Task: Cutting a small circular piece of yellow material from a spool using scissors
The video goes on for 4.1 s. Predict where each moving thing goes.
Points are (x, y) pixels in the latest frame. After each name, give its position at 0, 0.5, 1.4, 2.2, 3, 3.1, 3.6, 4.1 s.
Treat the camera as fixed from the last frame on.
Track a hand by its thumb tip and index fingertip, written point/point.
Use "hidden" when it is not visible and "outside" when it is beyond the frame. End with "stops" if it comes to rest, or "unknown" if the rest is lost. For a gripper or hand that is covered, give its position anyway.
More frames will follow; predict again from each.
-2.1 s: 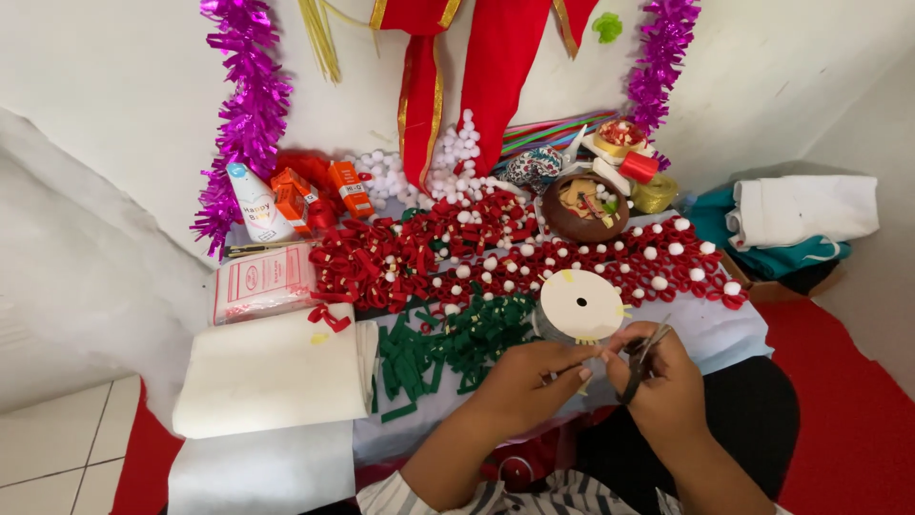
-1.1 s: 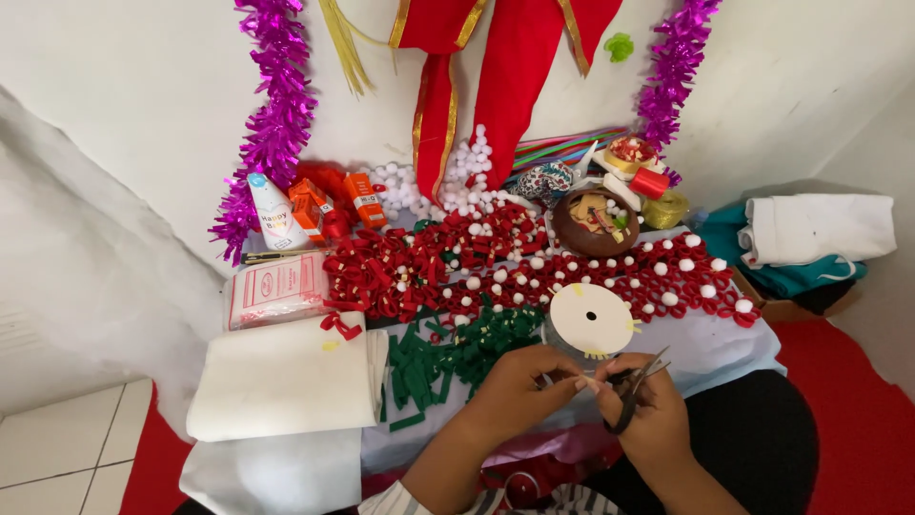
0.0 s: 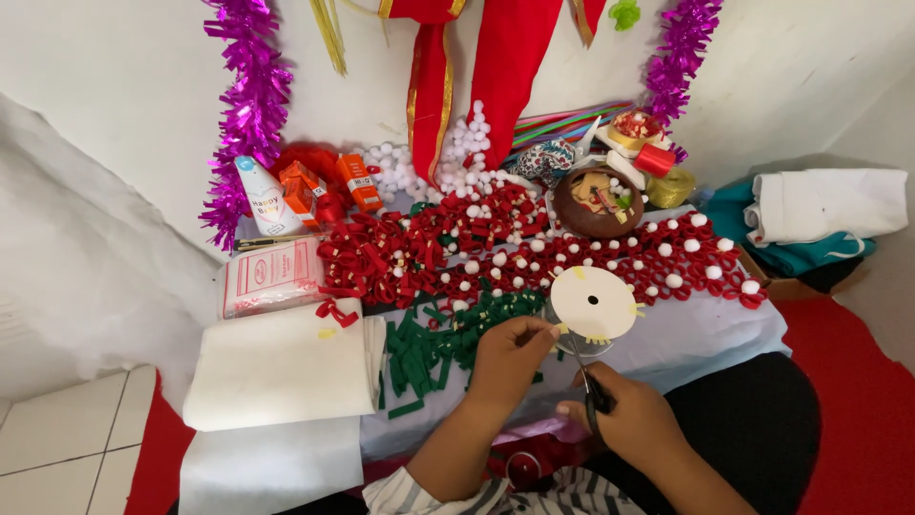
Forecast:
black-handled scissors: (588, 383) (591, 384) (594, 379) (595, 380) (595, 381) (595, 382) (603, 401) (612, 402)
small yellow tape strip: (560, 330) (568, 341) (572, 340) (579, 351) (577, 349) (577, 350) (576, 323) (576, 326)
left hand: (555, 330)/(559, 339) (568, 338)/(571, 350) (568, 340)/(571, 353) (575, 352)/(578, 360) (576, 350)/(577, 359) (575, 350)/(576, 360) (573, 357)/(566, 310) (575, 364)/(566, 311)
right hand: (560, 408)/(581, 387) (560, 398)/(580, 387) (566, 395)/(584, 388) (567, 399)/(581, 365) (568, 397)/(581, 370) (568, 398)/(580, 369) (615, 407)/(567, 416) (642, 400)/(584, 427)

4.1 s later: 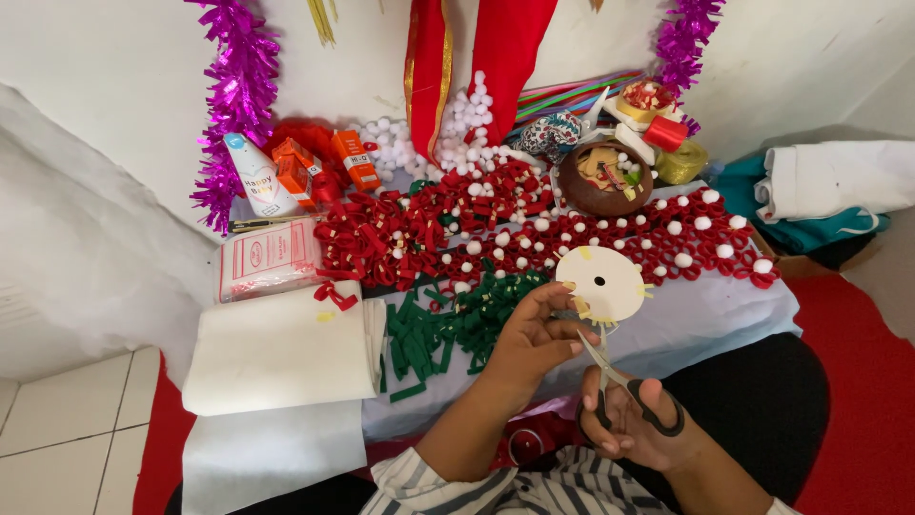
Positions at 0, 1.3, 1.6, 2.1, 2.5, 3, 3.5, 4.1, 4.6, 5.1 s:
black-handled scissors: (616, 382) (638, 332) (637, 332) (667, 316) (661, 320) (662, 328) (641, 347) (677, 327) (671, 323) (668, 324)
small yellow tape strip: (580, 305) (569, 304) (578, 308) (537, 287) (536, 281) (537, 281) (546, 294) (549, 292) (555, 291) (557, 293)
left hand: (579, 344)/(570, 290) (581, 329)/(580, 312) (588, 331)/(589, 313) (556, 310)/(552, 292) (556, 306)/(550, 286) (564, 313)/(550, 289) (585, 334)/(559, 295) (575, 322)/(564, 295) (575, 320)/(572, 295) (577, 320)/(576, 296)
right hand: (647, 380)/(587, 406) (603, 347)/(609, 327) (599, 347)/(612, 328) (629, 312)/(648, 302) (621, 316)/(639, 310) (627, 322)/(644, 314) (599, 347)/(616, 332) (635, 323)/(658, 316) (632, 316)/(649, 313) (630, 316)/(651, 310)

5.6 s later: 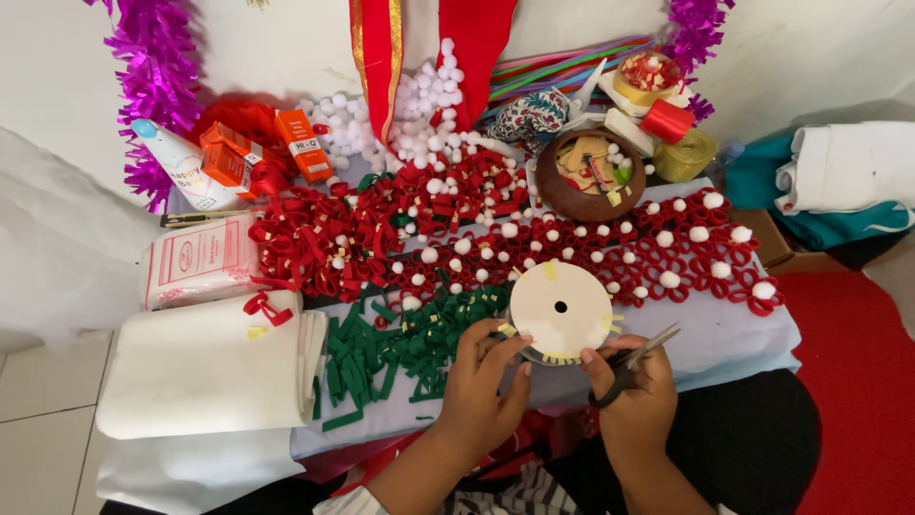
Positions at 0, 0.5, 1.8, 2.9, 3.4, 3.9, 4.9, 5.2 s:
black-handled scissors: (629, 360) (590, 418) (557, 398) (553, 394) stops
small yellow tape strip: (506, 330) (504, 339) (526, 361) (525, 356) (522, 357) (524, 359) (523, 356) (518, 353)
left hand: (525, 364)/(528, 337) (498, 342)/(484, 301) (519, 360)/(524, 368) (519, 356)/(519, 370) (517, 353)/(516, 371) (520, 357)/(520, 372) (520, 356)/(524, 364) (515, 352)/(520, 362)
right hand: (587, 350)/(609, 346) (552, 415)/(571, 395) (526, 417)/(552, 388) (527, 409)/(550, 382) (531, 404)/(552, 377) (531, 403)/(553, 373) (536, 394)/(555, 370) (534, 396)/(555, 371)

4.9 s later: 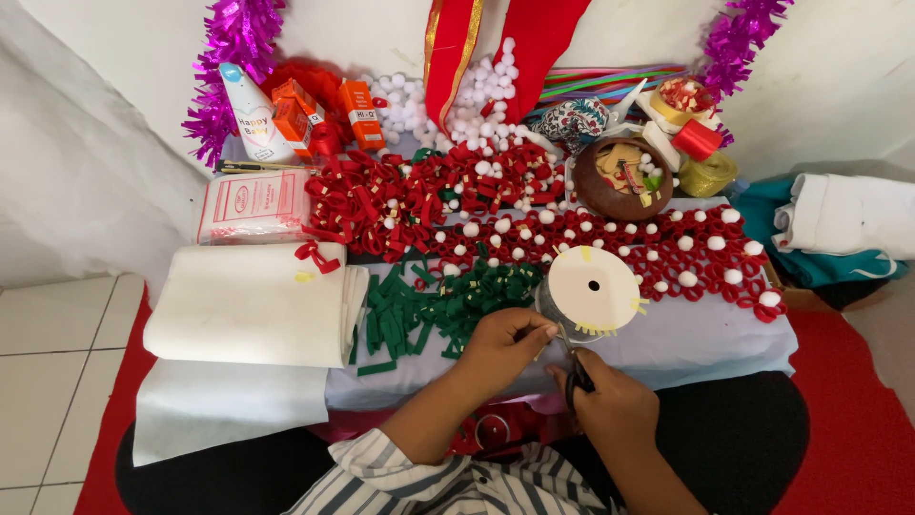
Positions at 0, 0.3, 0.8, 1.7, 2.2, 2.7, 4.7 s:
black-handled scissors: (575, 366) (575, 368) (572, 374) (556, 394) (545, 405) (510, 432) (510, 422)
small yellow tape strip: (555, 330) (551, 327) (535, 305) (553, 267) hidden hidden hidden
left hand: (552, 330)/(554, 338) (549, 325)/(551, 335) (537, 320)/(532, 286) (580, 319)/(549, 238) (573, 316)/(570, 238) (575, 310)/(546, 243) (547, 304)/(550, 314)
right hand: (556, 371)/(576, 351) (554, 373)/(575, 353) (543, 382)/(561, 374) (538, 387)/(538, 371) (541, 381)/(535, 371) (489, 449)/(491, 429) (508, 448)/(505, 428)

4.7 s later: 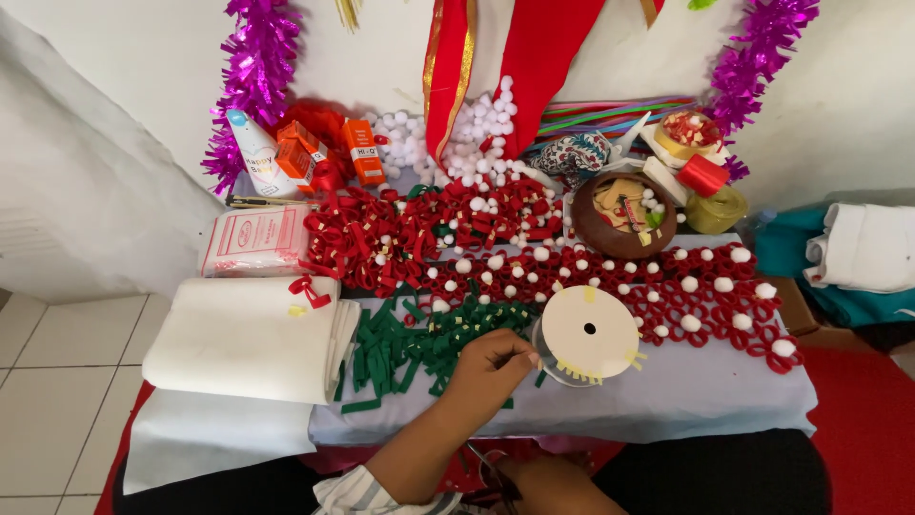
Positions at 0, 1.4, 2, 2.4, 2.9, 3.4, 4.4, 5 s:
black-handled scissors: (499, 478) (589, 292) (585, 314) (575, 326) (576, 324) (611, 308) (614, 320) (595, 319)
small yellow tape strip: hidden (512, 323) (518, 319) (519, 325) (521, 333) (523, 340) (504, 321) (527, 239)
left hand: (536, 356)/(539, 367) (520, 346)/(540, 307) (527, 336)/(543, 313) (537, 336)/(540, 334) (537, 333)/(539, 333) (540, 355)/(538, 360) (511, 331)/(506, 307) (528, 248)/(519, 213)
right hand: (494, 508)/(495, 483) (552, 309)/(562, 292) (560, 328)/(566, 315) (552, 341)/(553, 320) (551, 336)/(554, 318) (583, 311)/(590, 292) (577, 331)/(581, 301) (560, 336)/(568, 287)

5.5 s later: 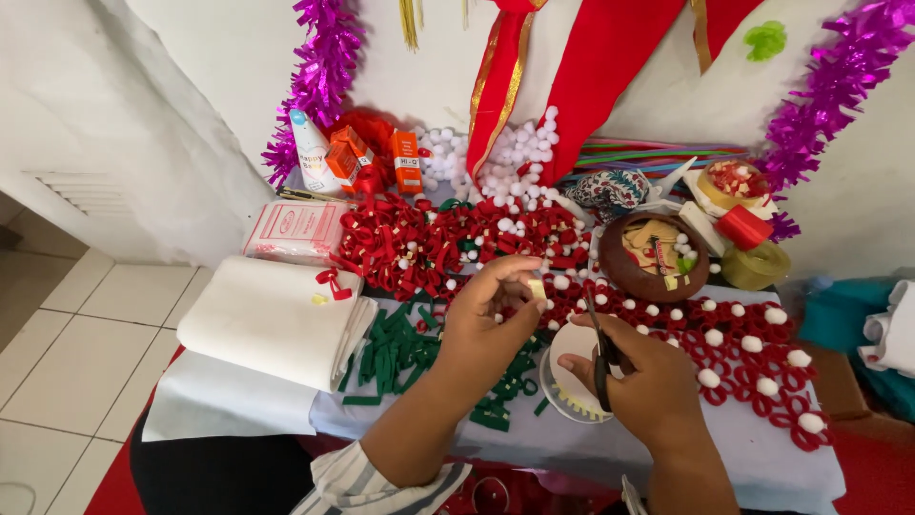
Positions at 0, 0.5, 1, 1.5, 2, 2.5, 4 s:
black-handled scissors: (602, 351) (607, 363) (628, 349) (628, 347) (603, 374) (595, 386) (596, 392)
small yellow tape strip: (536, 289) (559, 320) (580, 348) (579, 352) (544, 322) (547, 339) (542, 350)
left hand: (542, 300)/(541, 266) (565, 368)/(597, 316) (565, 360)/(589, 326) (567, 359)/(590, 309) (531, 335)/(547, 284) (534, 347)/(562, 302) (530, 356)/(562, 319)
right hand: (565, 360)/(578, 317) (584, 355)/(582, 334) (596, 343)/(603, 331) (593, 342)/(605, 324) (568, 393)/(570, 349) (565, 411)/(560, 377) (566, 412)/(558, 385)

